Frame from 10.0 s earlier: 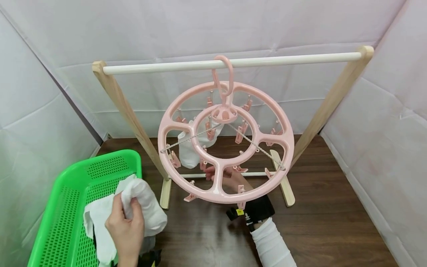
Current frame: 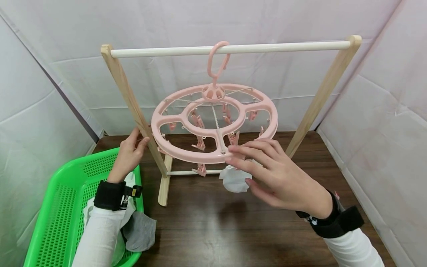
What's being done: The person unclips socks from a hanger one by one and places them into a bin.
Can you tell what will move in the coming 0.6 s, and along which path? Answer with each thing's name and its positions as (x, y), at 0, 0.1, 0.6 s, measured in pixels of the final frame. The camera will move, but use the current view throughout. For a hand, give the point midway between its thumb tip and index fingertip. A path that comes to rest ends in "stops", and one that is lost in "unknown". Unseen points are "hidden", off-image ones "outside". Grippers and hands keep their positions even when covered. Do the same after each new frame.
right hand: (239, 167) (234, 169) (214, 177)

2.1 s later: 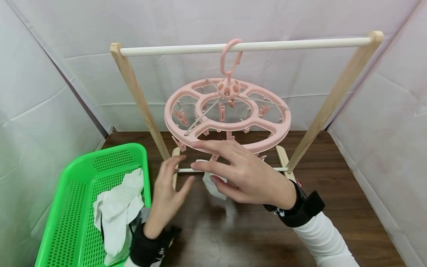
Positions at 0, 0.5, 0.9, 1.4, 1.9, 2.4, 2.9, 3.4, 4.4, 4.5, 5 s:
white sock: (213, 185) (218, 188) (213, 184) (210, 183) (210, 184) (206, 189) (194, 192) (162, 184) (140, 172) stops
left hand: (190, 164) (210, 168) (207, 169) (206, 169) (207, 170) (204, 175) (191, 179) (154, 173) (100, 161) (100, 162) (109, 166)
right hand: (204, 170) (206, 171) (217, 171) (220, 161) (206, 157) (206, 157) (210, 152) (212, 152) (213, 144) stops

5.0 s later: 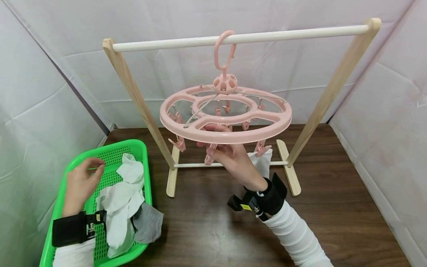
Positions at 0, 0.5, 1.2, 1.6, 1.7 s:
left hand: (110, 163) (122, 162) (132, 162) (138, 164) (140, 165)
right hand: (209, 138) (208, 155) (249, 174) (272, 165) (277, 161)

